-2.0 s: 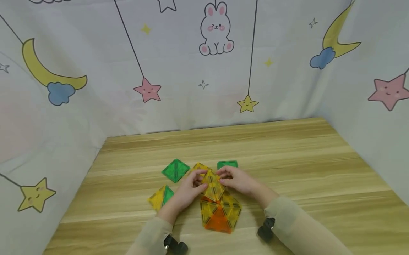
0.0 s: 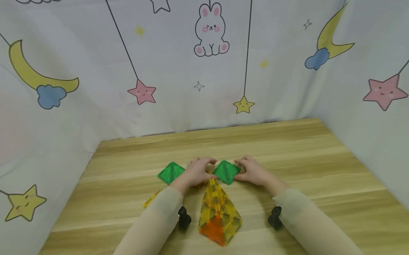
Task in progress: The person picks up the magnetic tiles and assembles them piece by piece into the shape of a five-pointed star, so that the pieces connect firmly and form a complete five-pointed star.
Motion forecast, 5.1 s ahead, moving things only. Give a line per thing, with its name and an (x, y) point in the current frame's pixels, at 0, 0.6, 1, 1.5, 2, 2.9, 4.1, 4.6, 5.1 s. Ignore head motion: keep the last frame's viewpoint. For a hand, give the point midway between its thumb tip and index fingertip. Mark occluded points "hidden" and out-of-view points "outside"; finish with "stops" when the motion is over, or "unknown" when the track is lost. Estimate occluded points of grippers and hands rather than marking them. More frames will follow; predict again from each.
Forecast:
green diamond-shaped magnetic tile piece: (226, 172) (225, 172) (225, 169) (221, 163) (223, 183) (233, 197) (240, 194) (240, 200) (240, 204)
left hand: (214, 169) (216, 169) (216, 167) (213, 153) (217, 169) (231, 181) (228, 193) (227, 200) (227, 204)
right hand: (229, 169) (227, 167) (228, 161) (227, 156) (228, 173) (234, 183) (244, 186) (244, 192) (242, 194)

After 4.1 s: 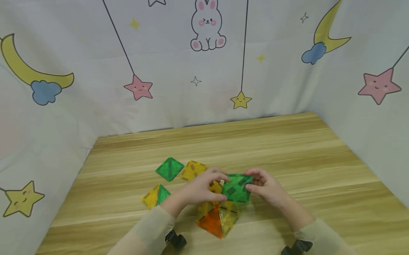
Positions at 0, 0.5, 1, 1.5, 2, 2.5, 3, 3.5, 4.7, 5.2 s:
green diamond-shaped magnetic tile piece: (237, 188) (237, 194) (237, 198) stops
yellow diamond-shaped magnetic tile piece: (194, 170) (194, 170) (194, 170) (194, 170) (194, 170) (194, 170) (194, 173) (196, 172) (207, 166) (208, 167)
left hand: (225, 188) (225, 195) (224, 198) (223, 200) (223, 200) (211, 184) (189, 174) (188, 171) (198, 167) (199, 167)
right hand: (241, 180) (241, 186) (239, 189) (237, 192) (237, 191) (242, 179) (228, 164) (221, 164) (213, 164) (212, 162)

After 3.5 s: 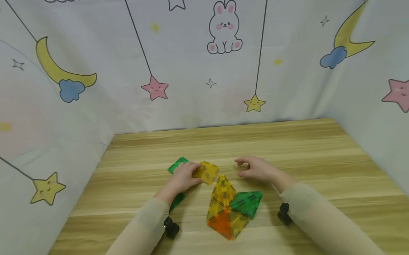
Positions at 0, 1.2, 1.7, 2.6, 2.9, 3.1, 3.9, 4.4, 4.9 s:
yellow diamond-shaped magnetic tile piece: (207, 172) (219, 167) (220, 168) (220, 168) (220, 165) (220, 161) (216, 173) (217, 187) (210, 194)
left hand: (199, 171) (209, 168) (210, 169) (212, 168) (211, 163) (210, 156) (207, 163) (204, 182) (197, 189)
right hand: (232, 166) (224, 166) (223, 164) (223, 162) (223, 158) (224, 153) (218, 161) (212, 172) (208, 186)

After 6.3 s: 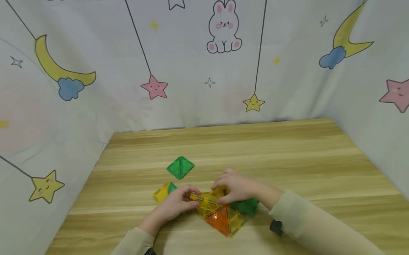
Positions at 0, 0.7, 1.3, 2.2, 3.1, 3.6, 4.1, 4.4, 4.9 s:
yellow and orange pentagon tile base: (226, 215) (223, 207) (225, 196) (221, 195) (217, 201) stops
yellow diamond-shaped magnetic tile piece: (220, 191) (230, 187) (242, 187) (241, 193) (237, 191) stops
green diamond-shaped magnetic tile piece: (245, 206) (245, 208) (243, 208) (238, 209) (227, 217) stops
yellow diamond-shaped magnetic tile piece: (206, 203) (211, 189) (220, 175) (223, 172) stops
yellow and green magnetic tile piece: (165, 192) (165, 192) (165, 192) (165, 198) (173, 199) (181, 201) stops
left hand: (197, 197) (201, 181) (194, 174) (161, 187) (170, 194) (178, 195) stops
right hand: (211, 195) (219, 188) (229, 184) (219, 177) (189, 190) (192, 195) (189, 194) (185, 190) (185, 188)

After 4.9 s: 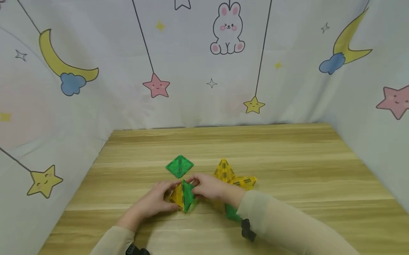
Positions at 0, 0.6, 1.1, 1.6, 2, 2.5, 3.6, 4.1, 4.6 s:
yellow and green magnetic tile piece: (183, 196) (190, 190) (202, 184) (209, 183) stops
green diamond-shaped magnetic tile piece: (180, 166) (180, 166) (180, 166) (180, 166) (180, 166) (180, 166) (182, 165) (178, 178) (179, 187)
left hand: (179, 192) (185, 180) (193, 175) (198, 176) (199, 177) (200, 178) (180, 167) (176, 180) (177, 190)
right hand: (185, 187) (191, 176) (199, 171) (203, 173) (206, 174) (206, 173) (205, 172) (202, 173) (188, 189)

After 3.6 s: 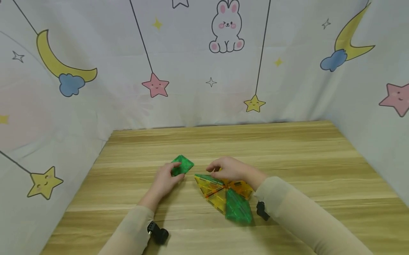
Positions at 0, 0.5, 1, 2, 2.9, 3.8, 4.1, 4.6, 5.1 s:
green diamond-shaped magnetic tile piece: (182, 165) (178, 178) (179, 187) (178, 201) (174, 203) (170, 204) (172, 201) (183, 202) (201, 200)
left hand: (180, 167) (176, 180) (177, 190) (173, 196) (167, 200) (164, 201) (167, 194) (177, 191) (189, 195)
right hand: (205, 172) (202, 173) (188, 189) (189, 203) (180, 201) (173, 197) (175, 193) (184, 187) (195, 179)

